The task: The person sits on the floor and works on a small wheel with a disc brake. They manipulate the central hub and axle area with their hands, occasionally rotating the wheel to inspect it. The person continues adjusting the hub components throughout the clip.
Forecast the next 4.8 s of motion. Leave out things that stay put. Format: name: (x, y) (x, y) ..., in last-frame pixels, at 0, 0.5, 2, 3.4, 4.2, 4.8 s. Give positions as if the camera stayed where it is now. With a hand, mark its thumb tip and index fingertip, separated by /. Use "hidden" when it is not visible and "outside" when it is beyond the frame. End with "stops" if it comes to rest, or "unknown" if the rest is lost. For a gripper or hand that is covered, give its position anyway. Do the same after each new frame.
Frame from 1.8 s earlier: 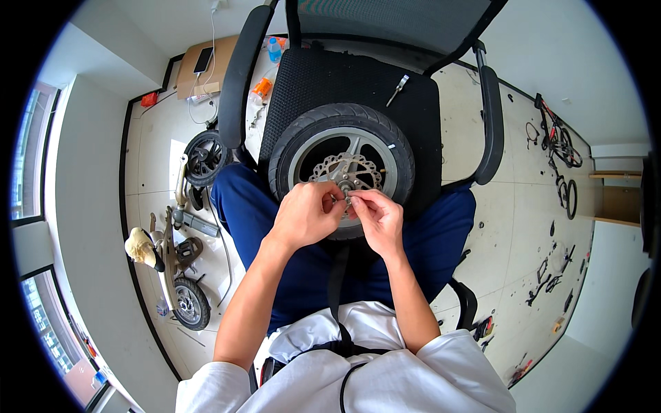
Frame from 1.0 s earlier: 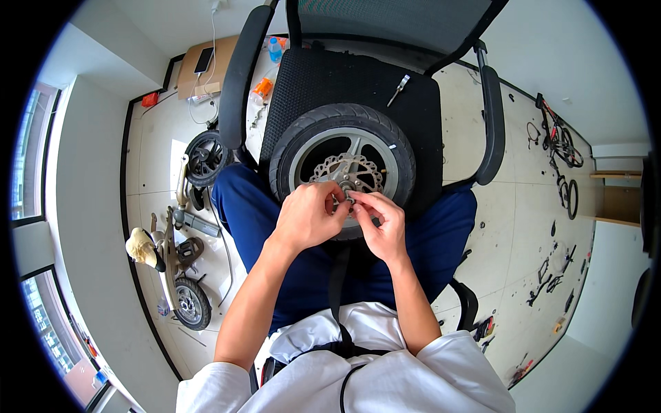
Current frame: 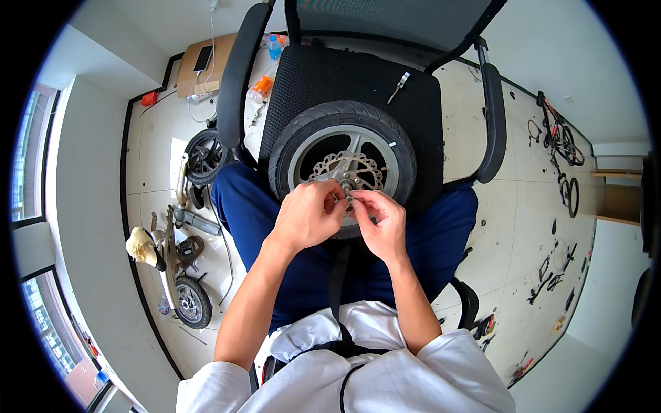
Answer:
right hand: (354, 203)/(350, 192) (353, 201)/(351, 193) (353, 202)/(348, 193) (353, 223)/(353, 215) (359, 251)/(360, 251) (351, 253)/(362, 260)

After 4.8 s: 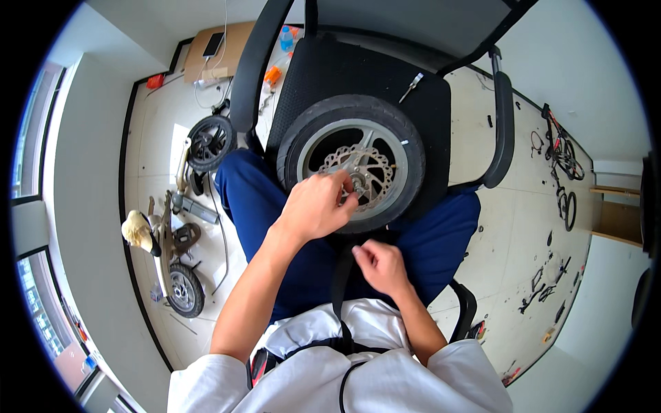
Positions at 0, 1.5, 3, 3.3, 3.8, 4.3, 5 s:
small wheel with black tire and disc brake: (351, 165) (352, 147) (359, 157) stops
left hand: (350, 197)/(343, 193) (366, 180)/(357, 177) (364, 181)/(355, 177) (363, 182)/(354, 164) (368, 187)/(357, 176) (368, 186)/(355, 179) (368, 189)/(359, 181)
right hand: (355, 249)/(365, 257) (371, 188)/(371, 180) (366, 200)/(370, 205) (364, 194)/(365, 179) (363, 195)/(366, 178) (369, 190)/(372, 182) (370, 189)/(370, 176)

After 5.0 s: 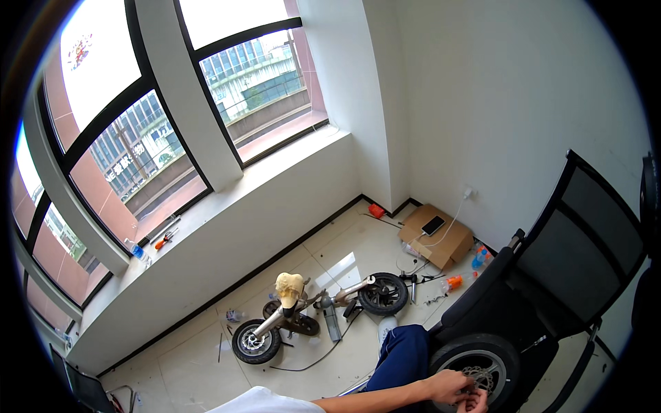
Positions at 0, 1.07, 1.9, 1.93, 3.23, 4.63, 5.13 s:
left hand: (466, 396)/(464, 389) (463, 395)/(460, 388) (462, 395)/(459, 388) (462, 395)/(459, 389) (459, 394)/(453, 390) (456, 395)/(464, 380) (457, 394)/(448, 389)
right hand: (464, 398)/(471, 390) (465, 397)/(473, 388) (459, 400)/(464, 395) (455, 403)/(459, 401) (444, 408)/(469, 387) outside/(458, 402) (441, 412)/(453, 402)

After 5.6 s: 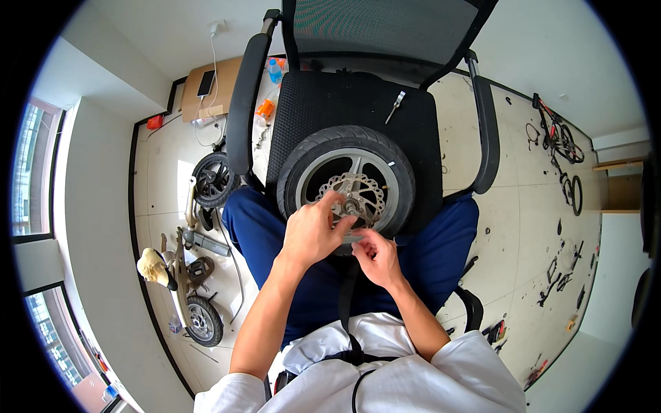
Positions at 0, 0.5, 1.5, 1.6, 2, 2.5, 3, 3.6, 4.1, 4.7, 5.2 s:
small metal hex key: (349, 235) (348, 237) (349, 233) (348, 230) (325, 203) (331, 201) hidden hidden hidden hidden (347, 192)
left hand: (350, 220)/(342, 211) (355, 219)/(336, 227) (345, 216)/(343, 212) (344, 217)/(344, 214) (341, 229)/(341, 225) (331, 206)/(330, 201) (345, 221)/(346, 210) (349, 219)/(342, 208) (345, 221)/(338, 211) (336, 216)/(333, 209) (340, 219)/(336, 212)
right hand: (354, 245)/(354, 235) (353, 246)/(351, 238) (353, 243)/(352, 233) (355, 243)/(352, 225) (359, 240)/(360, 212) (445, 184)/(418, 189) (385, 223)/(366, 224) (361, 252)/(366, 262) (351, 252)/(354, 244) (362, 255)/(363, 257) (353, 230)/(355, 200)

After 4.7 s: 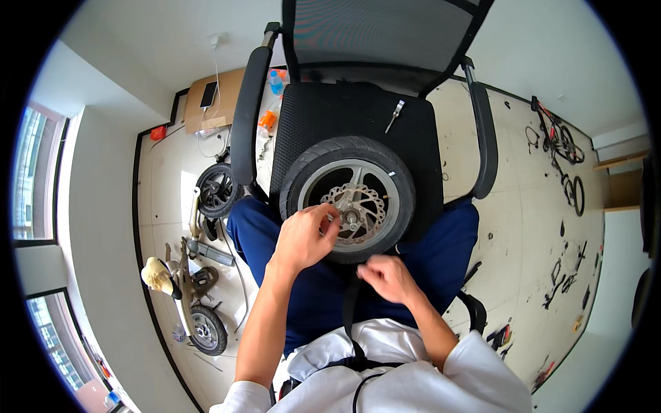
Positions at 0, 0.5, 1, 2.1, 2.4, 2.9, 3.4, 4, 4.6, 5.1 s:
small metal hex key: hidden (349, 201) hidden (350, 223) (353, 228) (353, 222) (338, 212) (346, 201) (351, 198) (352, 212)
left hand: (339, 225)/(336, 218) (343, 228)/(339, 221) (344, 229)/(342, 225) (344, 229)/(342, 224) (346, 225)/(345, 220) (345, 227)/(343, 224) (341, 240)/(340, 238) (339, 229)/(337, 226) stops
right hand: (365, 263)/(366, 266) (356, 238)/(358, 209) (368, 244)/(368, 238) (358, 224)/(360, 223) (356, 230)/(357, 231) (358, 226)/(358, 226) (359, 224)/(356, 221) (361, 244)/(358, 215) (363, 230)/(365, 208) (365, 256)/(366, 248)

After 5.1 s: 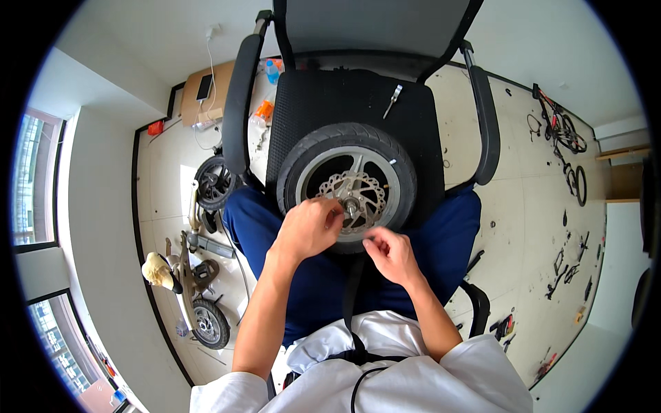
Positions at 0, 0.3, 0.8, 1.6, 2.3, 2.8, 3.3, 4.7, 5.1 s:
small metal hex key: (350, 199) (350, 207) (351, 220) (351, 231) (349, 230) hidden hidden hidden hidden
left hand: (339, 217)/(339, 211) (344, 222)/(348, 202) (342, 223)/(351, 203) (349, 243)/(359, 211) (340, 236)/(337, 228) (350, 225)/(341, 227) (350, 225)/(347, 214) (344, 228)/(341, 215) (343, 224)/(342, 210)
right hand: (365, 244)/(366, 236) (354, 240)/(355, 215) (357, 237)/(357, 218) (358, 241)/(357, 224) (359, 237)/(360, 218) (361, 238)/(364, 214) (406, 189)/(417, 170) (404, 163)/(402, 162) (412, 174)/(416, 175)

